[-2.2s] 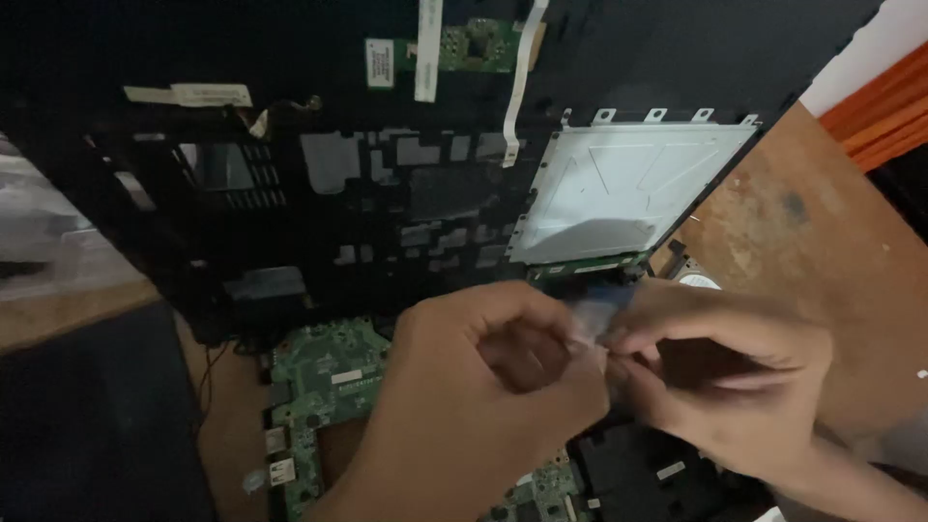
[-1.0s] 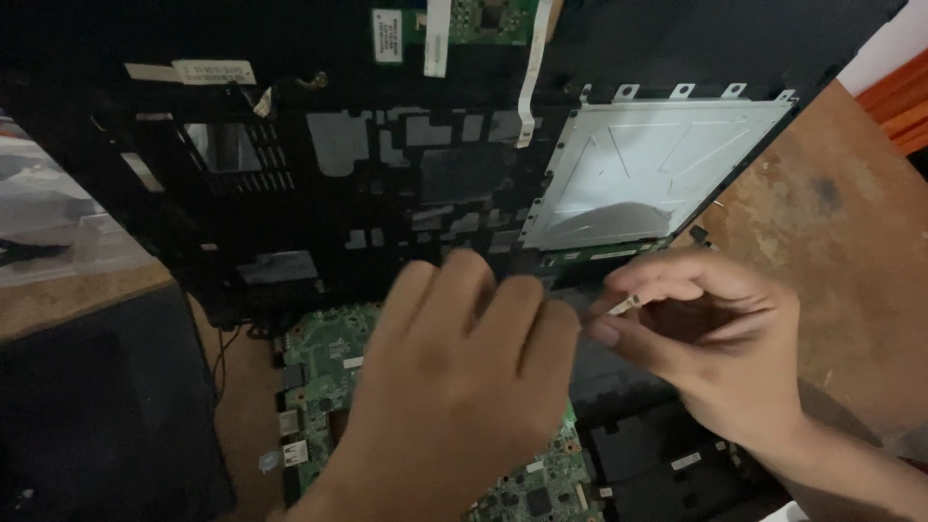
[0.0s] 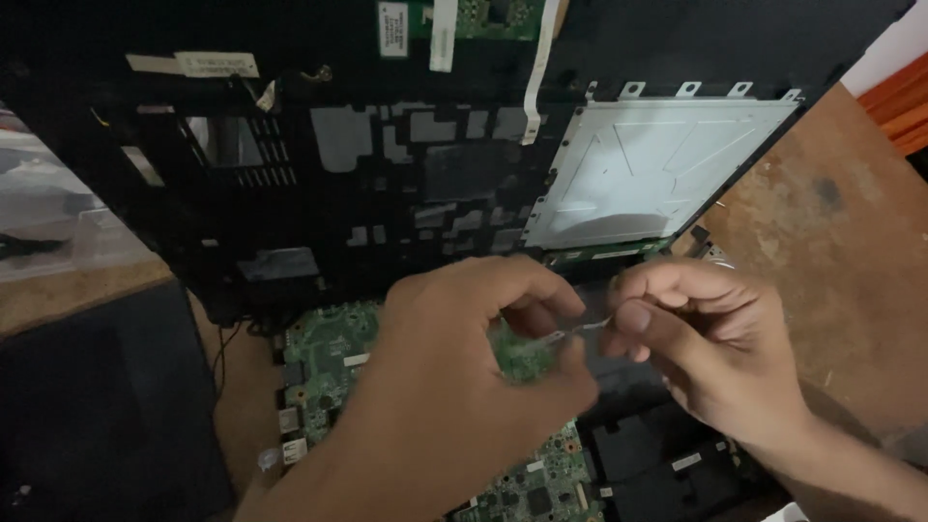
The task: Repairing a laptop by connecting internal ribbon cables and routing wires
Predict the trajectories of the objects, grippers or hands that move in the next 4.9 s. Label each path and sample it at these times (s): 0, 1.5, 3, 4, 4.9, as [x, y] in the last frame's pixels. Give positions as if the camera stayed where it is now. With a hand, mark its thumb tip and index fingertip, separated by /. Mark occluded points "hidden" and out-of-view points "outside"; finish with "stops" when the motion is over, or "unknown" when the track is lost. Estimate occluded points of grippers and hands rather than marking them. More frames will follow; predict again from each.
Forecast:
short white ribbon cable: [568, 332] [512, 294] stops
left hand: [590, 352]/[589, 320] [537, 282]/[536, 282] [538, 276]/[544, 262] [537, 275]/[544, 262] [541, 272]/[540, 274]
right hand: [622, 304]/[611, 316] [572, 328]/[566, 309] [572, 341]/[566, 266] [576, 334]/[566, 269] [576, 327]/[565, 280]

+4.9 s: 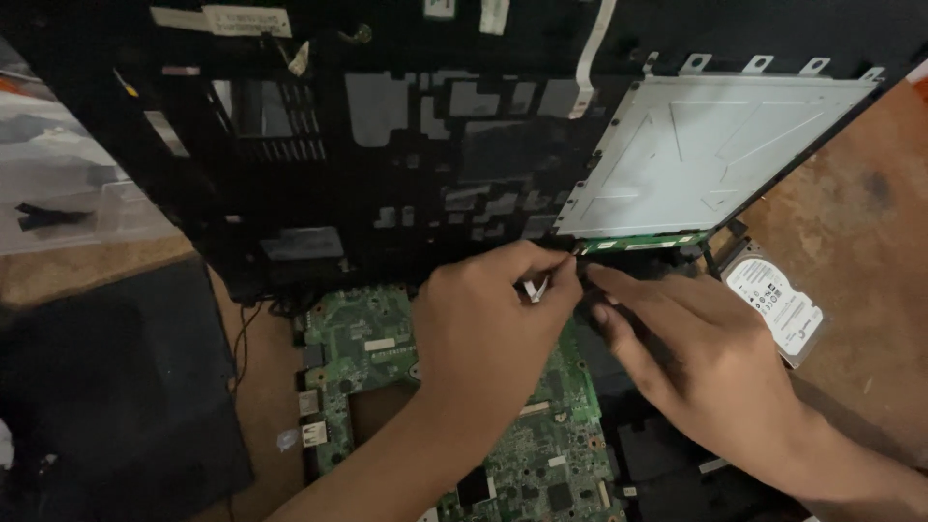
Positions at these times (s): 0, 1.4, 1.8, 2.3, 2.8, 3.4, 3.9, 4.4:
short white ribbon cable: [535, 289] [544, 289] [544, 291] [545, 290] [557, 300] [559, 304] [540, 300] hidden
left hand: [572, 261]/[570, 263] [573, 258]/[571, 263] [573, 263]/[566, 252] [576, 257]/[569, 248] [580, 257]/[564, 303] [579, 274]/[573, 254] [572, 296]/[573, 244] [599, 325]/[581, 246]
right hand: [607, 320]/[597, 271] [612, 317]/[596, 258] [614, 295]/[599, 258] [593, 270]/[616, 279] [595, 280]/[596, 263] [597, 284]/[593, 257] [597, 276]/[591, 258] [589, 269]/[594, 260]

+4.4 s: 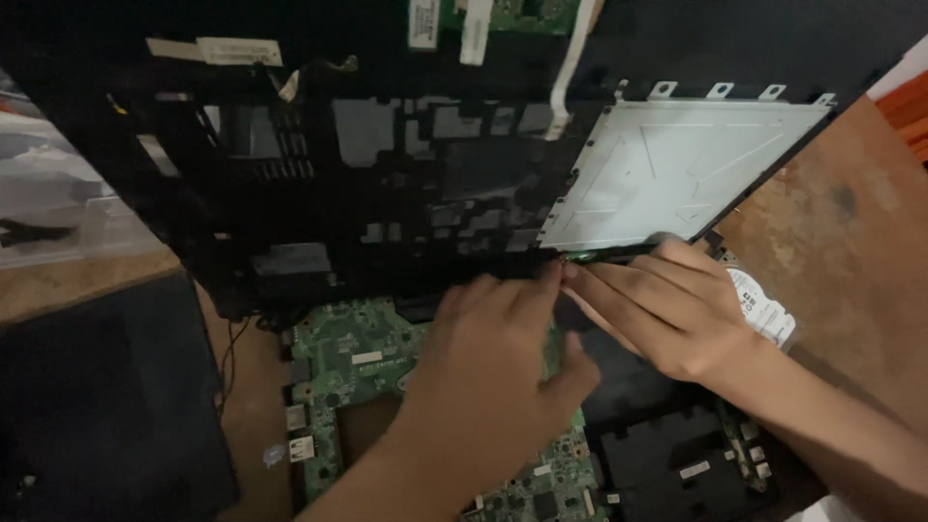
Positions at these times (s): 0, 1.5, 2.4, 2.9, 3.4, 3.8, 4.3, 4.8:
short white ribbon cable: hidden [538, 316] [525, 294] [569, 342] [626, 385] [646, 407] [639, 409] [549, 392]
left hand: [581, 337]/[563, 260] [548, 366]/[533, 287] [522, 306]/[522, 292] [564, 346]/[568, 345] [631, 417]/[643, 362] [632, 412]/[642, 381] [621, 420]/[632, 377] [608, 378]/[609, 352]
right hand: [571, 283]/[575, 274] [557, 278]/[562, 269] [583, 300]/[587, 278] [622, 347]/[618, 332] [651, 412]/[654, 373] [670, 441]/[649, 387] [643, 432]/[637, 398] [634, 380]/[630, 367]

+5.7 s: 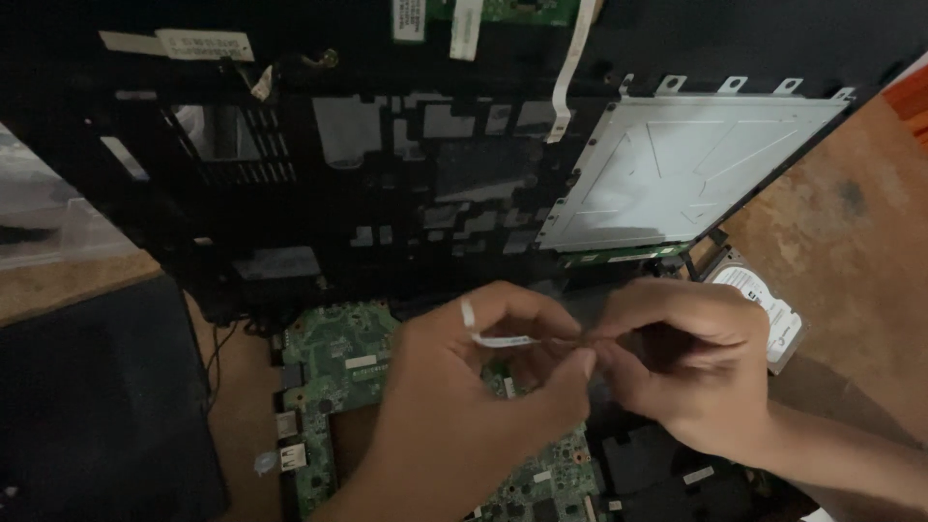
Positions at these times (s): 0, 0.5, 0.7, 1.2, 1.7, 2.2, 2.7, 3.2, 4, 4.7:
short white ribbon cable: [515, 341] [513, 286] [528, 310] [522, 295] [527, 297] [530, 298] [528, 297] [538, 301] [528, 293] [514, 301]
left hand: [583, 356]/[583, 326] [555, 291]/[559, 289] [558, 281]/[552, 309] [555, 274]/[551, 273] [556, 272]/[553, 269] [560, 274]/[552, 271] [559, 274]/[552, 270] [562, 271]/[556, 269] [567, 269]/[550, 276] [569, 273]/[550, 269]
right hand: [595, 331]/[597, 342] [601, 295]/[598, 307] [603, 326]/[598, 312] [593, 321]/[587, 320] [593, 322]/[594, 328] [592, 318]/[594, 332] [591, 320]/[588, 324] [593, 314]/[592, 304] [600, 306]/[594, 287] [596, 306]/[595, 295]

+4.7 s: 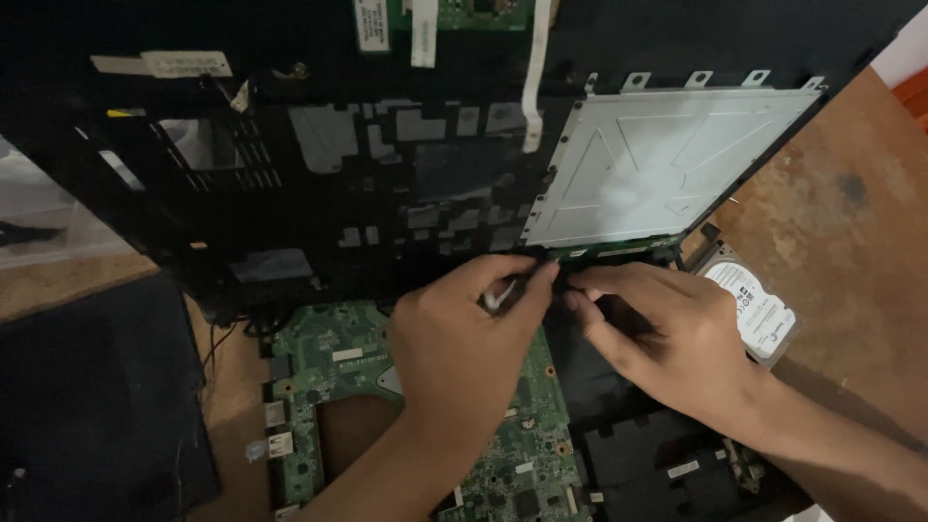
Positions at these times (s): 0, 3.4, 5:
left hand: [551, 268]/[534, 264] outside [391, 417]/[394, 450]
right hand: [578, 300]/[577, 288] [660, 486]/[674, 473] [642, 437]/[680, 469]

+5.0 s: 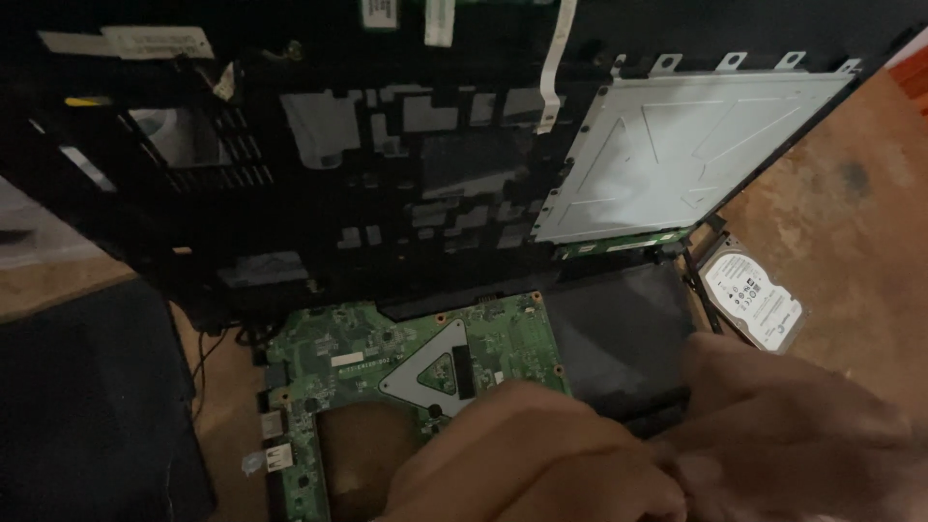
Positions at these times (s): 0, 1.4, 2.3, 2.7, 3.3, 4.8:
left hand: [405, 437]/[412, 476] [556, 268]/[554, 270] [555, 266]/[557, 280] [557, 261]/[555, 272] [566, 267]/[558, 265] [564, 263]/[553, 266]
right hand: [695, 469]/[734, 499] [589, 333]/[574, 326] [584, 331]/[588, 332] [600, 318]/[588, 301] [643, 240]/[768, 202] [645, 243]/[763, 203]

